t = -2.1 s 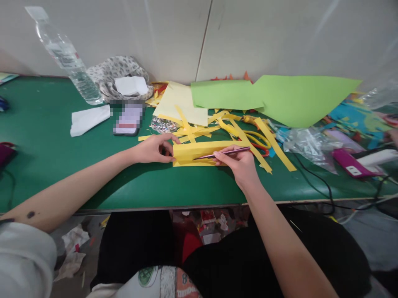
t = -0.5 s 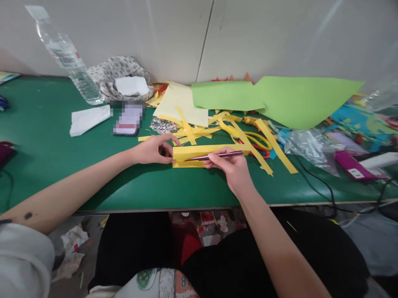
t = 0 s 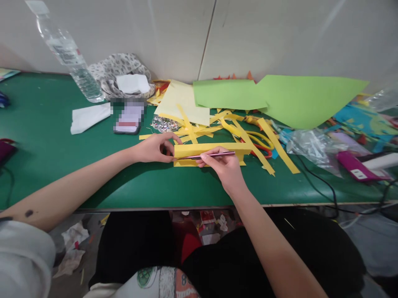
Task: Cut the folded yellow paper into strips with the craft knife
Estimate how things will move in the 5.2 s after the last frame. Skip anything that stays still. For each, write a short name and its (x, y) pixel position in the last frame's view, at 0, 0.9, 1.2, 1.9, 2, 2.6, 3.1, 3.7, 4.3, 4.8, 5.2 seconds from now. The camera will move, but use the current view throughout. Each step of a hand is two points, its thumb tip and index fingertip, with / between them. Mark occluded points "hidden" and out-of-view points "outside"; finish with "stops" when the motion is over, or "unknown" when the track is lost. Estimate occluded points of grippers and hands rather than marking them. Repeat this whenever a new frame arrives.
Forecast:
pink metal craft knife: (208, 156) (224, 155) (233, 156) (247, 155) (250, 156) (248, 159) (208, 157) stops
right hand: (200, 155)/(205, 157) (215, 154)/(221, 157) (224, 154)/(230, 157) (238, 154)/(245, 156) (241, 154)/(249, 157) (234, 158)/(240, 160) (199, 155)/(205, 158) (197, 156)/(203, 158) (196, 157)/(201, 159) (196, 157)/(202, 160) (199, 156)/(205, 160)

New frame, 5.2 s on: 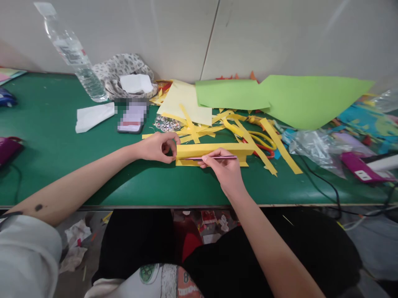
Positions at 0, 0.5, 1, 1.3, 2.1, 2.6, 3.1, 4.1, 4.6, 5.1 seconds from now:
folded yellow paper: (211, 150) (212, 151) (213, 149) (213, 149) (212, 155) (212, 155) (213, 155) (202, 148) (207, 146) (199, 142)
pink metal craft knife: (210, 158) (211, 158) (209, 158) (209, 156) (250, 158) (256, 157) (270, 160) (259, 155) (257, 159) (257, 149)
left hand: (173, 159)/(177, 147) (174, 159)/(174, 156) (175, 159)/(173, 159) (176, 159)/(172, 160) (176, 159)/(173, 160) (176, 159)/(173, 160) (175, 159)/(176, 156) (177, 146)/(182, 140) (175, 142)/(190, 139) (218, 184)/(222, 169)
right hand: (202, 156)/(207, 159) (200, 156)/(207, 161) (192, 158)/(196, 160) (189, 156)/(193, 159) (226, 157)/(229, 159) (233, 157)/(237, 159) (243, 155)/(247, 158) (238, 146)/(235, 149) (234, 149)/(233, 160) (237, 149)/(234, 155)

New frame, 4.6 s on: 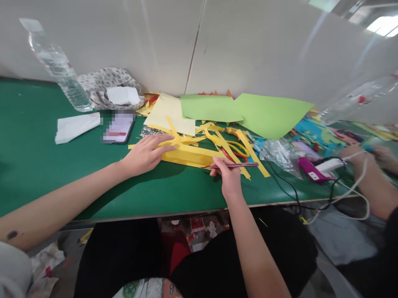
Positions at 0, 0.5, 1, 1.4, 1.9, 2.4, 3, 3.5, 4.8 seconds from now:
folded yellow paper: (190, 155) (183, 151) (183, 151) (183, 151) (183, 151) (183, 151) (183, 151) (186, 154) (204, 145)
pink metal craft knife: (231, 166) (230, 157) (220, 148) (217, 150) (215, 152) (224, 150) (256, 145) (229, 157) hidden
left hand: (160, 152)/(174, 149) (200, 190)/(204, 176) (197, 184)/(199, 171) (196, 183)/(198, 173) (196, 183)/(198, 172) (195, 181)/(198, 171) (195, 182)/(199, 172) (197, 185)/(205, 174) (194, 173)/(210, 167)
right hand: (213, 158)/(212, 167) (215, 157)/(213, 162) (209, 146)/(207, 150) (203, 149)/(206, 154) (202, 150)/(205, 155) (211, 148)/(215, 154) (240, 135)/(231, 136) (206, 158)/(214, 152) unknown

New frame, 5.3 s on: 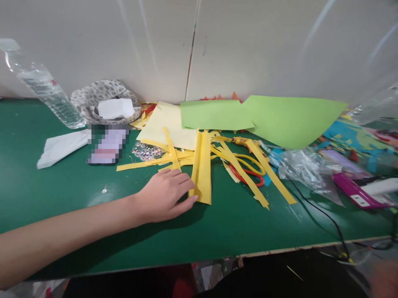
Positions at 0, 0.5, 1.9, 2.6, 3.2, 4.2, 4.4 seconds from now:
folded yellow paper: (202, 167) (187, 182) (194, 192) (194, 196) (194, 197) stops
pink metal craft knife: hidden (283, 216) (207, 170) (197, 172) (199, 173) (200, 174) (195, 175)
left hand: (196, 195)/(192, 191) (155, 175)/(157, 168) (167, 184)/(167, 179) (167, 184)/(164, 186) stops

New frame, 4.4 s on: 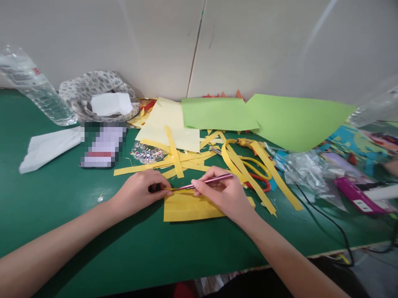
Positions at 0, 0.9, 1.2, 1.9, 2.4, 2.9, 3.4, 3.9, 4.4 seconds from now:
pink metal craft knife: (203, 183) (227, 184) (239, 183) (234, 183) (224, 182) (211, 182) (204, 184) (198, 184) (196, 181)
left hand: (171, 190)/(167, 192) (172, 190)/(168, 192) (172, 190)/(168, 192) (173, 190)/(167, 191) (174, 190)/(167, 189) (165, 190)/(165, 192) (161, 193)/(163, 193) stops
right hand: (192, 182)/(201, 187) (217, 183)/(224, 188) (228, 180)/(235, 185) (223, 182)/(230, 185) (212, 180)/(220, 184) (199, 181)/(208, 186) (189, 184)/(197, 188) (186, 184)/(194, 187) (180, 187)/(185, 189)

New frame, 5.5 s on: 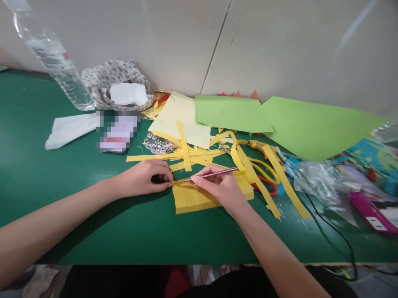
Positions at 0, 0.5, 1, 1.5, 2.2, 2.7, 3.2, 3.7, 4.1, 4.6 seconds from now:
right hand: (190, 177)/(196, 181) (191, 178)/(195, 180) (195, 177)/(201, 180) (196, 175)/(204, 179) (191, 177)/(198, 179) stops

